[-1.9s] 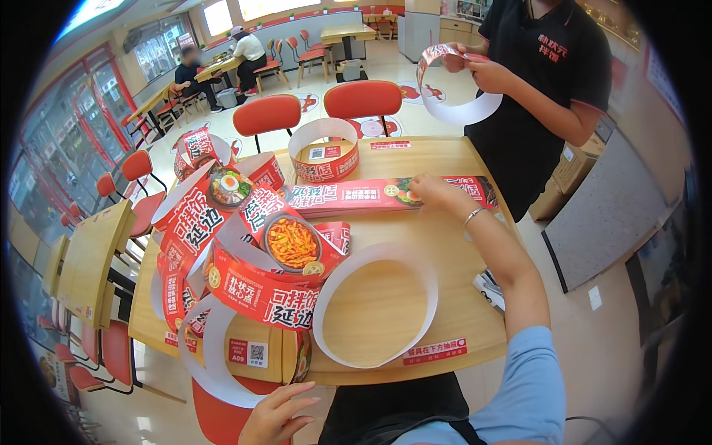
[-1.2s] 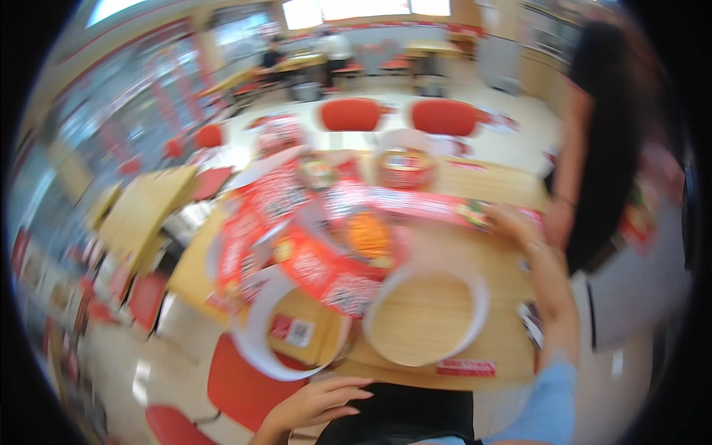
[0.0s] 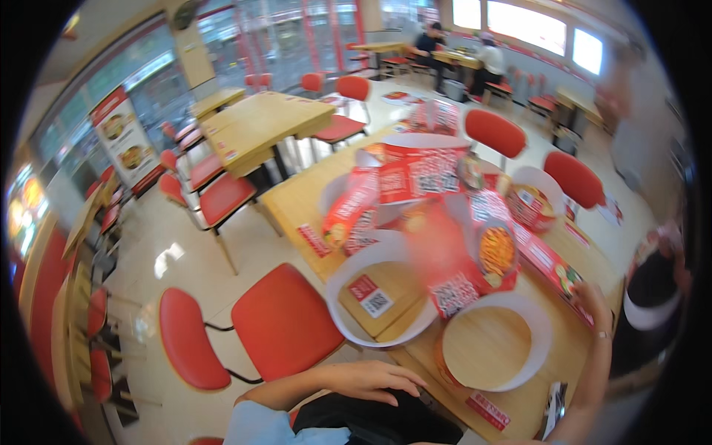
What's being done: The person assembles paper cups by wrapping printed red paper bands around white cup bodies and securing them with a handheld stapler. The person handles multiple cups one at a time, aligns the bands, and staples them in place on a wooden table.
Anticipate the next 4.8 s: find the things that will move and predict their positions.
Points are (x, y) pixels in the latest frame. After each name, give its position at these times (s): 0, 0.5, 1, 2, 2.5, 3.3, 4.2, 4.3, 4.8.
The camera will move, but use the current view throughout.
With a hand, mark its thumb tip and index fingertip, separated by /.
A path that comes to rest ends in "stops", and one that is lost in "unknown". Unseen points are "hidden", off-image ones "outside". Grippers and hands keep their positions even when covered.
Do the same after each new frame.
red printed paper band: (542, 258) (546, 260) (543, 262) (543, 262) (543, 262) (543, 262) (557, 271) (562, 277) (574, 395)
left hand: (392, 404)/(414, 395) (392, 406)/(413, 395) (393, 404)/(417, 398) (394, 406)/(417, 399) (442, 424)/(459, 420) (431, 396)/(436, 397) (444, 408)/(449, 407) (471, 424)/(486, 417) (549, 283)/(562, 280)
right hand: (574, 300)/(577, 296) (575, 293)/(576, 294) (567, 304)/(572, 301) (574, 300)/(576, 302) outside (594, 360)/(591, 371) (633, 339)/(627, 347) (644, 356)/(636, 361) unknown

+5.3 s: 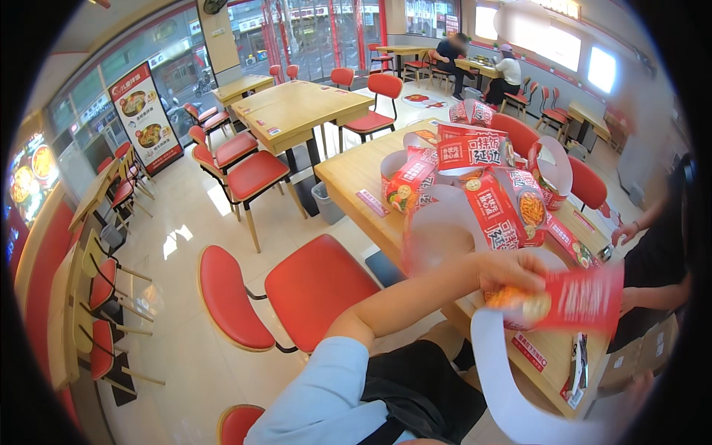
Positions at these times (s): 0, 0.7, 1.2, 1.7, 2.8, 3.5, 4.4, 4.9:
red printed paper band: (556, 334) (491, 388) (512, 373) (501, 360) (516, 357) (514, 357) (513, 358) (507, 361)
left hand: (542, 286)/(550, 289) (506, 372)/(515, 368) (501, 398)/(522, 381) (530, 331)/(540, 338) (541, 326)/(552, 324) (543, 342)/(552, 327) stops
right hand: (631, 382)/(639, 366) (533, 340)/(538, 311) (546, 385)/(549, 371) (514, 384)/(525, 372) (547, 357)/(555, 361) (547, 348)/(555, 356) (546, 349)/(554, 356) (548, 349)/(555, 339)

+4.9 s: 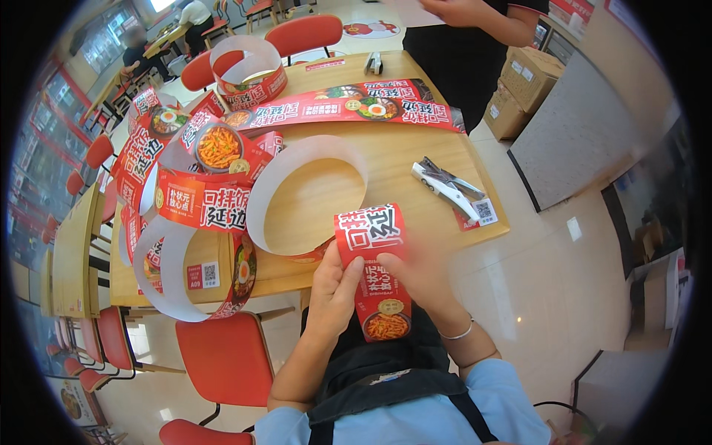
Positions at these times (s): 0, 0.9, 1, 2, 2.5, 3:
red printed paper band: (375, 265) (362, 268) (359, 271) (352, 284) stops
white and metal stapler: (448, 188) (442, 180) (445, 177) (417, 273) (413, 278) (413, 280)
left hand: (361, 259)/(359, 228) (355, 254)/(357, 242) (352, 257)/(354, 244) (350, 273)/(348, 257) (347, 279)/(338, 251) (347, 282)/(340, 254)
right hand: (380, 256)/(377, 235) (445, 198)/(458, 174) (449, 197)/(460, 174) (438, 287)/(427, 252) (433, 291)/(417, 256) (435, 291)/(418, 256)

